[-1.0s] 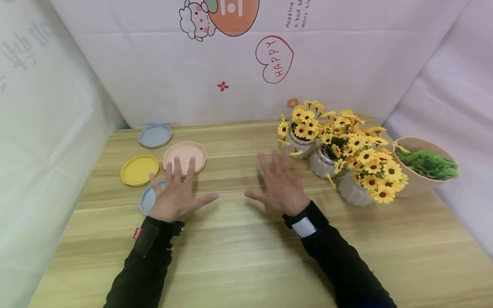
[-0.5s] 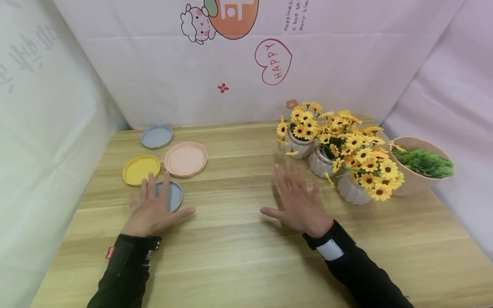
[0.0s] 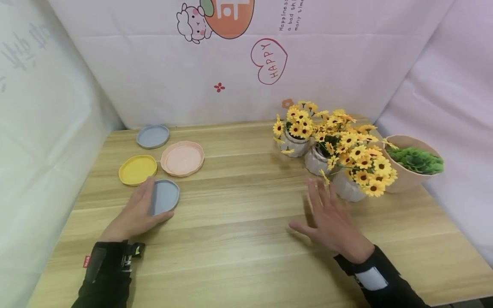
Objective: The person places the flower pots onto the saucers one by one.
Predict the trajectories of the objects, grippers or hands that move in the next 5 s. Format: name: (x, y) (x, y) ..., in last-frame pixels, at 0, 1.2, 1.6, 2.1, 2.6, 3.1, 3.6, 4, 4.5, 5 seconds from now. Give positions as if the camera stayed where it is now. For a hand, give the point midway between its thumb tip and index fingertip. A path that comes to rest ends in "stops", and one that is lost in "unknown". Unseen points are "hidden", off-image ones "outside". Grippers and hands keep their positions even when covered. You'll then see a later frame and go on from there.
small blue-gray saucer: (162, 197) (183, 192) (188, 189) (189, 188) (190, 188) stops
white ribbed pot of yellow flowers: (358, 173) (358, 173) (357, 169) (356, 170) (356, 169) (355, 171) (351, 173) (349, 174) (340, 175) (335, 177)
left hand: (168, 194) (191, 192) (196, 189) (195, 188) unknown
right hand: (306, 200) (350, 169) (351, 162) (352, 162) (352, 161) (351, 163) (349, 164) (346, 166) (337, 167) (331, 170)

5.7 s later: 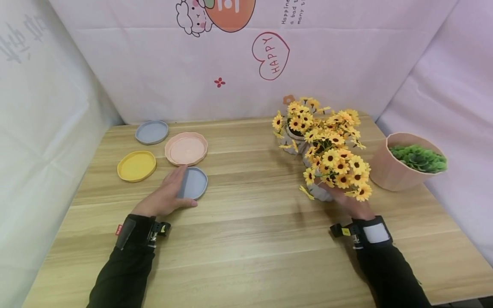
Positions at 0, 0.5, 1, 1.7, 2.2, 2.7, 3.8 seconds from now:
white ribbed pot of yellow flowers: (331, 174) (331, 173) (330, 174) (324, 175) (320, 174) hidden (301, 169)
right hand: (328, 169) (326, 169) (325, 169) (318, 172) (312, 173) unknown

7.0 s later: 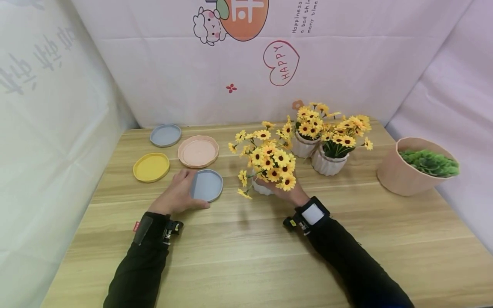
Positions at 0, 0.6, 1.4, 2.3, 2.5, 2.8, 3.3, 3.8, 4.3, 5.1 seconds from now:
small blue-gray saucer: (206, 186) (207, 185) (207, 186) (207, 185) (206, 186) (206, 185) (206, 186) (207, 185) (208, 185) (219, 187)
white ribbed pot of yellow flowers: (267, 169) (261, 167) (252, 166) (239, 164) (236, 163) (234, 163) (234, 163) (234, 163) (235, 161) (231, 163)
left hand: (209, 186) (209, 186) (209, 186) (208, 185) (208, 185) (208, 185) (208, 184) (208, 184) (209, 184) (224, 193)
right hand: (258, 172) (254, 170) (247, 167) (232, 166) (230, 166) (228, 165) (228, 165) (228, 163) (229, 161) (225, 163)

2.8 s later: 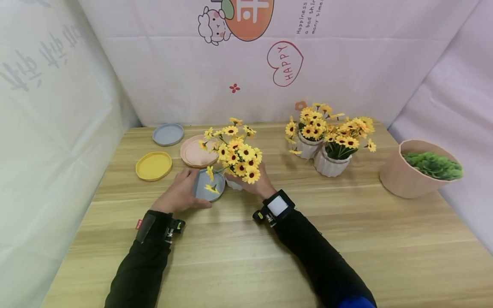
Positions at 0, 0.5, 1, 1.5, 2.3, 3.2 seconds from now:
small blue-gray saucer: (209, 185) (208, 185) (209, 185) (210, 185) (221, 187) (227, 190)
white ribbed pot of yellow flowers: (236, 163) (237, 163) (237, 163) (238, 160) (234, 163) (226, 172)
left hand: (211, 184) (211, 184) (210, 184) (211, 183) (226, 192) (234, 186)
right hand: (231, 165) (231, 164) (231, 163) (232, 161) (228, 163) (220, 171)

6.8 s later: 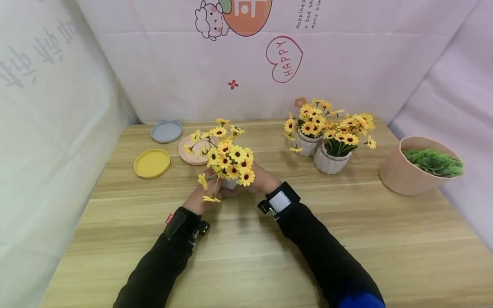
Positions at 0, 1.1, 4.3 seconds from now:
small blue-gray saucer: (228, 182) hidden (241, 147)
white ribbed pot of yellow flowers: (228, 164) (235, 153) (241, 130)
left hand: (238, 178) (239, 169) (244, 142)

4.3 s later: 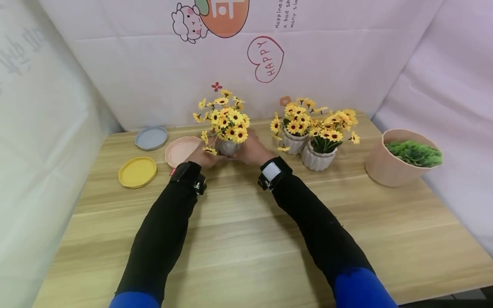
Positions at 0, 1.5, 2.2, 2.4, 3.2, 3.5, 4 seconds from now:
yellow saucer: (137, 172) (141, 171) (141, 171) (141, 172) (143, 173) (146, 175) (154, 178)
left hand: (231, 144) (144, 171) (142, 170) (141, 171) (144, 172) (147, 173) (157, 177)
right hand: (236, 143) (329, 146) (324, 139) stops

